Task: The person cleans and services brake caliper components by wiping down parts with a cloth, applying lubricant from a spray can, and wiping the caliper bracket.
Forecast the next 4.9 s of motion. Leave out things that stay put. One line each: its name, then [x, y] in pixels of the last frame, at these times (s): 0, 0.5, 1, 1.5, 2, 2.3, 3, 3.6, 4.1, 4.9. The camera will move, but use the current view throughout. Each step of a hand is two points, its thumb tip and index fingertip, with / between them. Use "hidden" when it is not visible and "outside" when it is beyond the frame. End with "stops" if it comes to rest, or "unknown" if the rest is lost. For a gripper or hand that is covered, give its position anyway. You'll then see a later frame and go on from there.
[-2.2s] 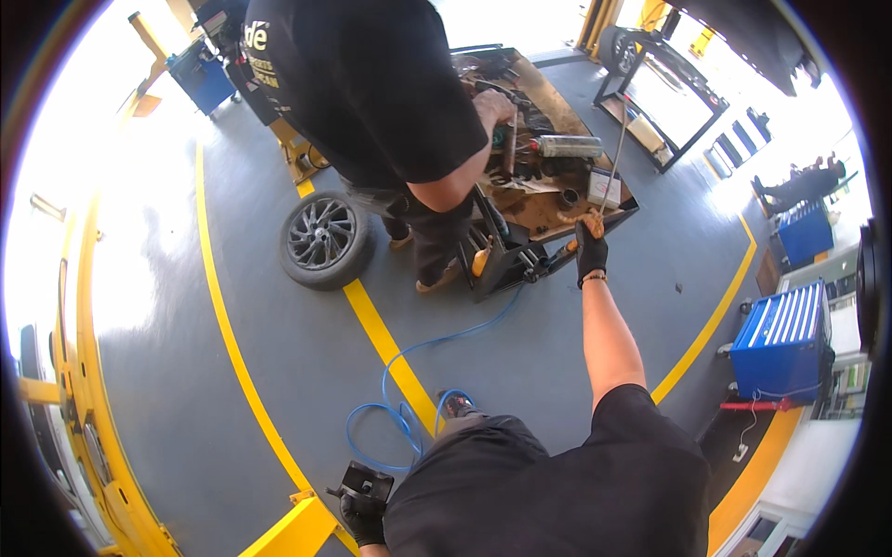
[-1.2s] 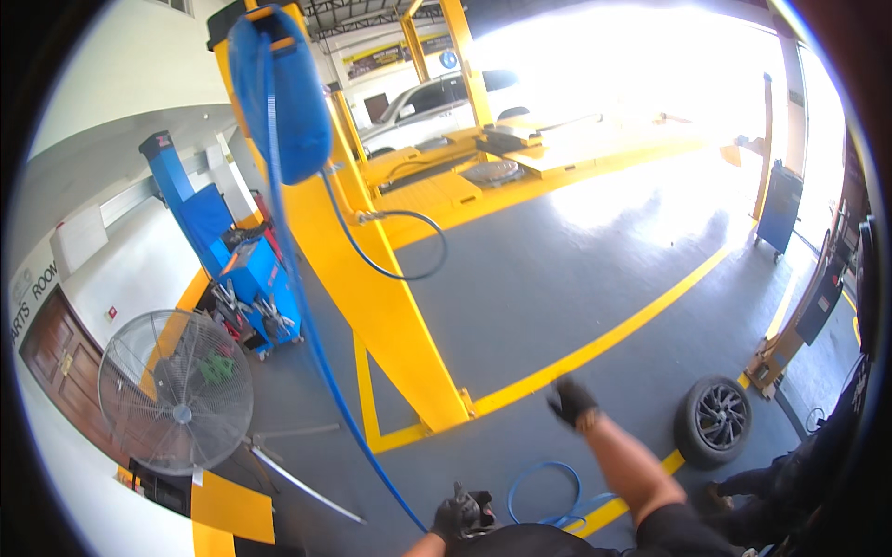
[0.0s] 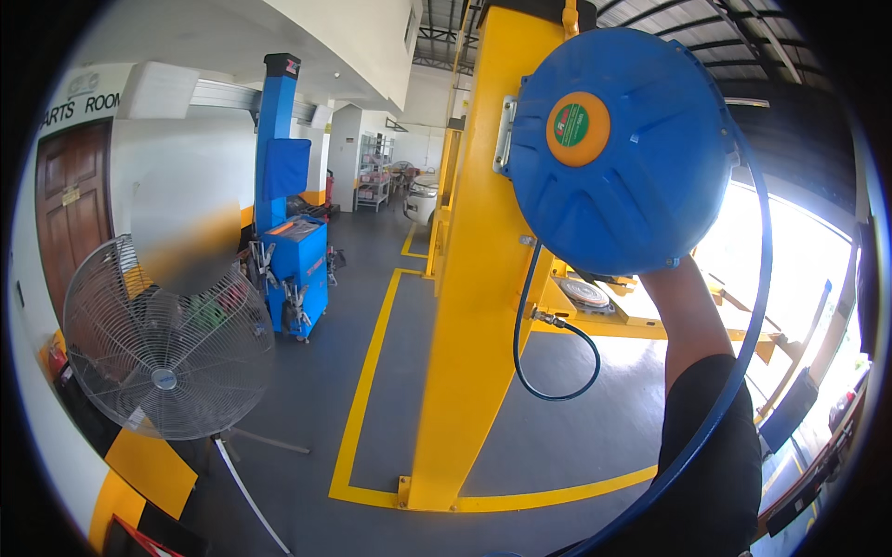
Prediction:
left hand: [452, 456]/[447, 455] [471, 441]/[464, 439] [521, 464]/[512, 457] outside outside outside unknown
right hand: [598, 170]/[609, 165] [592, 197]/[603, 194] [589, 358]/[576, 357] unknown

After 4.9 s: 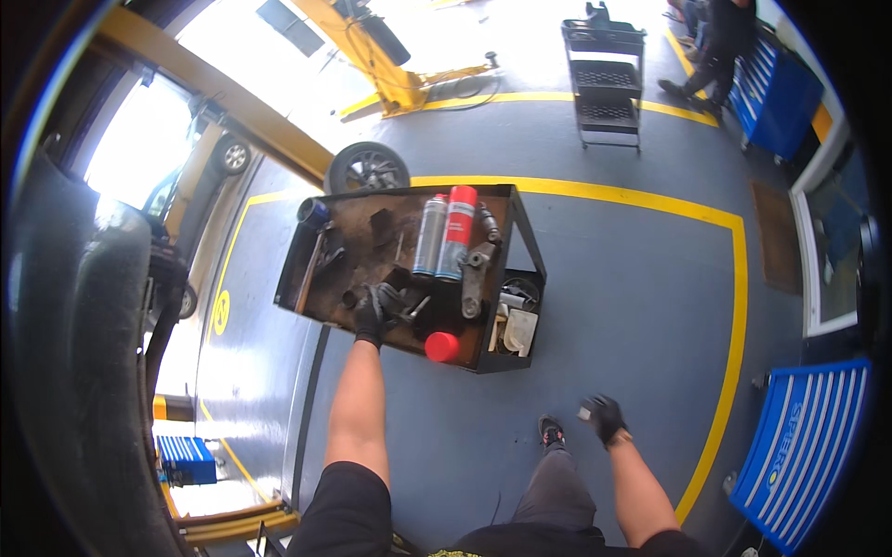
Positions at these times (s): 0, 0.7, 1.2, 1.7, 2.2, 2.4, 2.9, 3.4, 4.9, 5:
dark metal brake caliper: [389, 302] [424, 292] stops
shiny metal caliper piston: [585, 412] [466, 317] stops
clear plastic bag of rubber seals: [279, 554] [279, 554] [279, 554] [279, 554] [279, 554] [279, 554] [279, 554] hidden outside outside
left hand: [395, 281]/[401, 285] outside outside outside outside outside outside outside outside outside
right hand: [590, 414]/[590, 402] [497, 416]/[500, 405] [481, 462]/[472, 458] outside outside outside outside [277, 534]/[276, 532] outside outside

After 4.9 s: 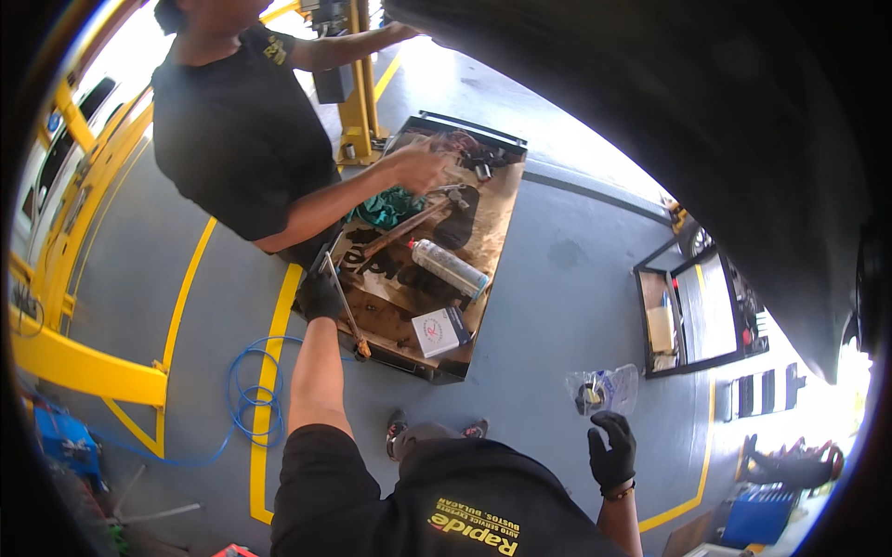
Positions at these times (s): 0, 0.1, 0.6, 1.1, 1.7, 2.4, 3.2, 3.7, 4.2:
clear plastic bag of rubber seals: [601, 391] [602, 393] [578, 452] [681, 499] [736, 471] [786, 430] [802, 315] [799, 305] [780, 296]
pair of blue and black screwdrivers: hidden hidden [315, 291] [361, 432] [657, 389] [738, 393] [739, 280] stops
left hand: [326, 280]/[319, 278] [324, 284]/[318, 280] [308, 317]/[312, 302] [373, 434]/[368, 430] [660, 406]/[673, 402] [746, 400]/[747, 395] [776, 302]/[771, 292] [795, 319]/[792, 314] [779, 315]/[774, 313]
right hand: [592, 432]/[597, 421] [596, 434]/[600, 425] [574, 485]/[577, 482] [660, 515]/[664, 511] [712, 480]/[718, 476] [772, 449]/[776, 444] [799, 327]/[800, 319] [797, 300]/[798, 287] [775, 298]/[773, 298]

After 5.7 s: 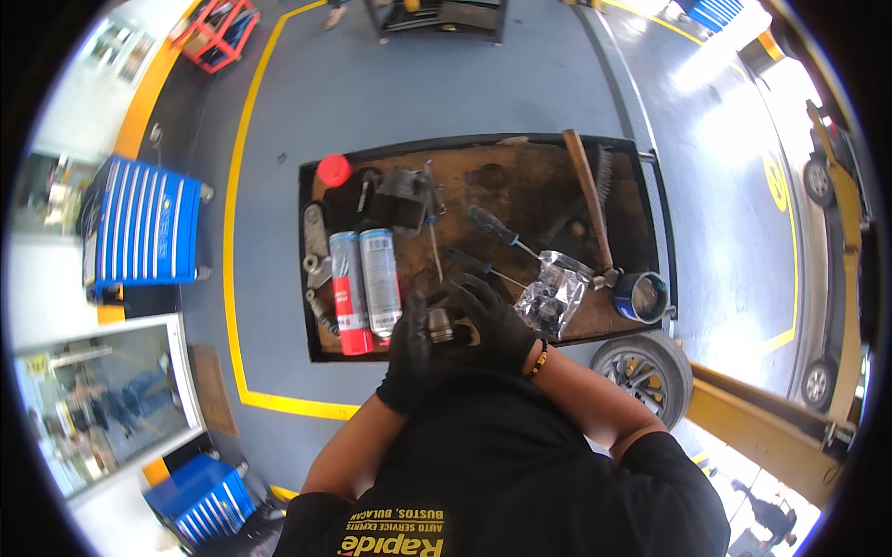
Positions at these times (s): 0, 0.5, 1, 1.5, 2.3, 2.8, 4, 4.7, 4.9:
shiny metal caliper piston: [440, 324] [454, 340] [469, 340] [445, 347] [436, 343] [273, 437] [137, 373] [110, 360] [108, 343]
left hand: [423, 307]/[436, 301] [415, 336]/[408, 307] [469, 359]/[455, 327] [455, 350]/[450, 325] [413, 355]/[408, 352] [275, 441]/[272, 436] [132, 378]/[138, 370] [101, 366]/[107, 355] [97, 347]/[107, 339]
right hand: [450, 337]/[453, 296] [439, 351]/[423, 313] [468, 358]/[466, 340] [472, 364]/[467, 323] [416, 366]/[412, 350] [267, 458]/[255, 437] [130, 377]/[125, 370] [98, 288]/[104, 285] [120, 213]/[126, 208]

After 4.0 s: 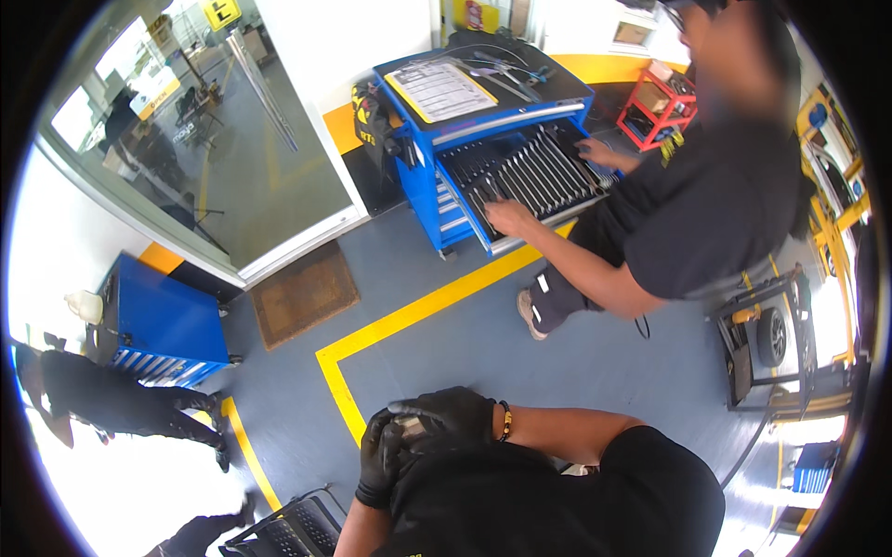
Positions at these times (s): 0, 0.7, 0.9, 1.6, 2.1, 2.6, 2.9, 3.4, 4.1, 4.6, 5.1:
shiny metal caliper piston: [410, 430] [324, 246] [345, 212] [376, 170] [377, 162] [325, 196] [318, 237] [266, 335] hidden hidden hidden
green and black cloth: hidden hidden hidden [572, 152] [538, 107] [341, 174] [354, 214] [268, 311] [170, 445] [137, 435] [121, 414]
left hand: [398, 428]/[404, 412] [301, 228]/[325, 230] [325, 192]/[346, 204] [366, 157]/[373, 170] [377, 166]/[373, 155] [323, 197]/[338, 185] [338, 262]/[302, 218] [282, 349]/[239, 318] [190, 448]/[157, 447] [136, 416]/[137, 416] [123, 404]/[119, 404]
right hand: [415, 449]/[395, 399] [437, 166]/[441, 170] [535, 148]/[540, 156] [573, 154]/[577, 157] [532, 117]/[536, 115] [354, 178]/[353, 167] [362, 221]/[355, 209] [276, 299]/[256, 288] [170, 441]/[164, 438] [141, 438]/[131, 421] [125, 349]/[118, 352]

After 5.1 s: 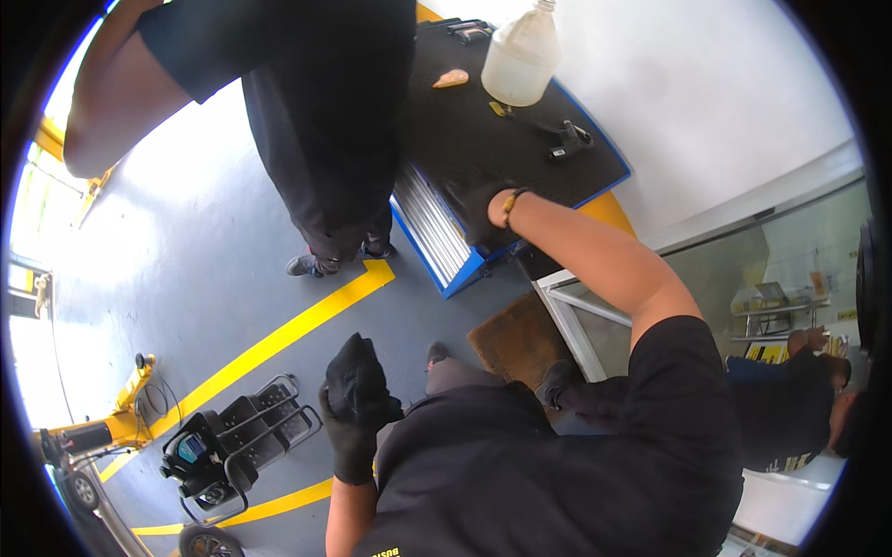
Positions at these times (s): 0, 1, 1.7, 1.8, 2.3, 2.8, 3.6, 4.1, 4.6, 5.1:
green and black cloth: [360, 379] [396, 349] [365, 382] [369, 384] [386, 386] [377, 400] outside outside outside outside
black rubber tool cabinet mat: [495, 139] [481, 108] [451, 92] [451, 86] [445, 73] [437, 68] [340, 511] hidden hidden hidden
dark sandpaper sheet: hidden hidden hidden hidden hidden [486, 150] [314, 526] outside outside outside
left hand: [386, 379]/[377, 355] [419, 368]/[390, 334] [373, 387]/[362, 367] [381, 393]/[363, 372] [405, 400]/[377, 379] [396, 406]/[367, 393] outside outside outside outside
right hand: [476, 233]/[458, 185] [493, 154]/[484, 139] [497, 168]/[472, 140] [499, 168]/[469, 143] [507, 166]/[482, 143] [506, 148]/[501, 137] [310, 525]/[300, 516] outside outside outside

